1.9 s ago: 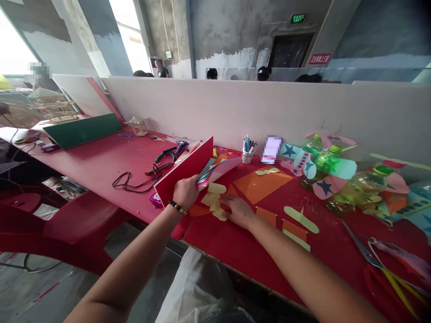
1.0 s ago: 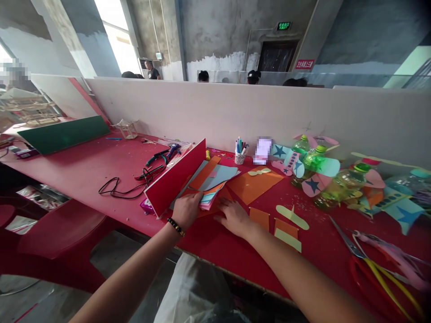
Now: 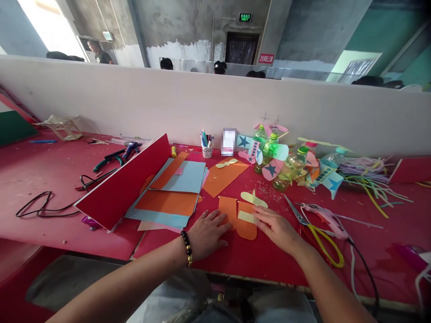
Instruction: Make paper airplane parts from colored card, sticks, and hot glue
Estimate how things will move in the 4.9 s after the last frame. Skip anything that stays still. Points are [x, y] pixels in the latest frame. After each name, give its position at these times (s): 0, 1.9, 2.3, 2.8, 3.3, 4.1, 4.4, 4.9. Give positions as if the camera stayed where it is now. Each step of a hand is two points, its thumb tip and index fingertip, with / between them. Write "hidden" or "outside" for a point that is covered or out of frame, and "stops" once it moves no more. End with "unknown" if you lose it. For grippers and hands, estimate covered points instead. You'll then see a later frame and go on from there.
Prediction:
white pen cup with markers: [207, 151] [207, 148] [213, 160] [220, 191] [224, 193] [221, 192] [218, 188] [218, 188]
blue marker: hidden hidden [208, 151] [224, 189] [230, 193] [251, 183] [256, 179] [253, 180]
left hand: [229, 245]/[233, 227] [215, 148]/[206, 144] [222, 164]/[213, 154] [227, 199]/[219, 184] [225, 200]/[222, 186] [227, 200]/[222, 185] [230, 200]/[223, 181] [228, 199]/[221, 180]
right hand: [259, 220]/[251, 212] [265, 193]/[265, 201] [267, 194]/[267, 195] [222, 190]/[225, 186] [234, 189]/[235, 188] [266, 180]/[269, 172] [270, 177]/[272, 172] [269, 177]/[271, 172]

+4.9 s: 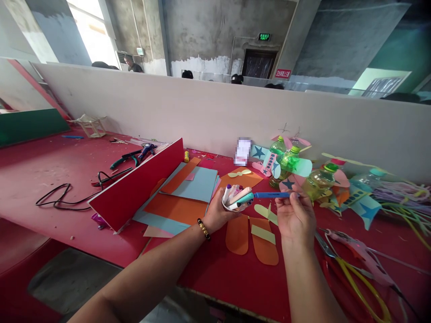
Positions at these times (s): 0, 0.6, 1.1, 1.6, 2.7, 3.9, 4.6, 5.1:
white pen cup with markers: [233, 199] [232, 197] [233, 197] [234, 201] [223, 180] [221, 157] stops
blue marker: [273, 195] [278, 195] [276, 196] [276, 188] [270, 192] [261, 214] [254, 224] [256, 213]
clear marker cap: hidden hidden hidden hidden hidden [267, 193] [237, 204] [218, 181]
left hand: [243, 213]/[236, 191] [243, 211]/[234, 188] [243, 212]/[235, 188] [241, 212]/[236, 189] [234, 184]/[225, 172] [226, 159]/[218, 151] [243, 205]/[243, 206] [219, 182]/[219, 184]
right hand: [294, 194]/[296, 189] [301, 193]/[298, 197] [300, 192]/[295, 201] [289, 192]/[290, 197] [283, 193]/[285, 192] [270, 191]/[261, 191] [250, 209]/[236, 210] [255, 203]/[252, 210]

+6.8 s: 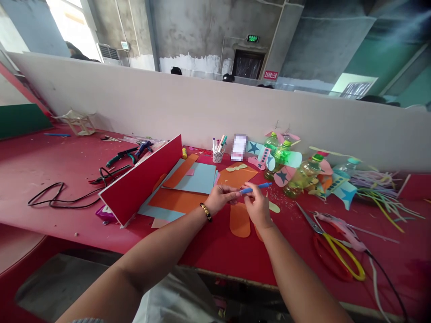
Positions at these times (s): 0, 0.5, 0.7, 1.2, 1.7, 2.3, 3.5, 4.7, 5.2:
blue marker: [255, 188] [283, 227] [283, 229] [271, 216] [277, 213] [281, 208] [282, 207] [288, 208] [287, 209]
clear marker cap: [240, 192] [278, 238] [280, 243] [268, 229] [275, 225] [276, 215] [275, 214] [307, 213] [309, 212]
rounded yellow card tail piece with fin: [273, 206] [273, 206] [273, 206] [265, 197] [265, 196] [265, 198] [268, 201] [258, 209] [258, 210]
yellow rectangular card strip: [258, 218] [258, 218] [258, 218] [257, 209] [258, 208] [262, 211] [235, 185] [225, 190] [225, 190]
orange card wing: [259, 232] [259, 232] [259, 232] [261, 221] [259, 218] [263, 224] stops
left hand: [241, 194]/[240, 194] [236, 198]/[236, 199] [241, 209]/[245, 206] [249, 227]/[254, 214] [250, 226]/[255, 213] [259, 214]/[256, 207] [231, 190]/[231, 183] [256, 228]/[260, 221] [256, 230]/[260, 220]
right hand: [245, 194]/[245, 186] [274, 228]/[276, 224] [275, 233]/[274, 229] [267, 222]/[263, 216] [272, 217]/[271, 213] [278, 213]/[276, 207] [279, 212]/[277, 206] [288, 205]/[280, 203] [285, 205]/[281, 206]

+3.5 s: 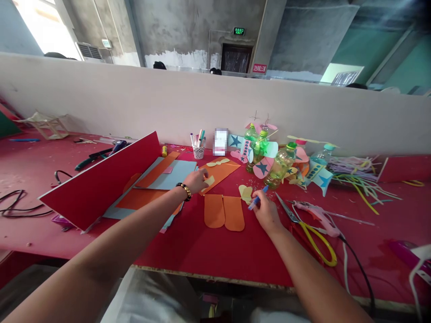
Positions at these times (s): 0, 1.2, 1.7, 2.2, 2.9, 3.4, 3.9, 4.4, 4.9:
blue marker: [258, 198] [258, 199] [259, 200] [256, 205] stops
clear marker cap: [251, 206] [276, 203] [279, 201] [273, 202] stops
rounded yellow card tail piece with fin: [246, 194] [229, 201] stops
yellow rectangular card strip: [209, 180] [198, 186] stops
left hand: [207, 185]/[207, 178] [228, 223]/[234, 215] [228, 225]/[235, 214] [228, 225]/[235, 214] [228, 225]/[236, 215] [229, 225]/[237, 217] stops
right hand: [255, 204]/[253, 198] [258, 197]/[252, 194] [257, 197]/[255, 198] [245, 203]/[246, 205] [244, 204]/[246, 206] [244, 205]/[246, 207] [243, 205]/[246, 208] [243, 208]/[244, 211] [245, 205]/[247, 207]

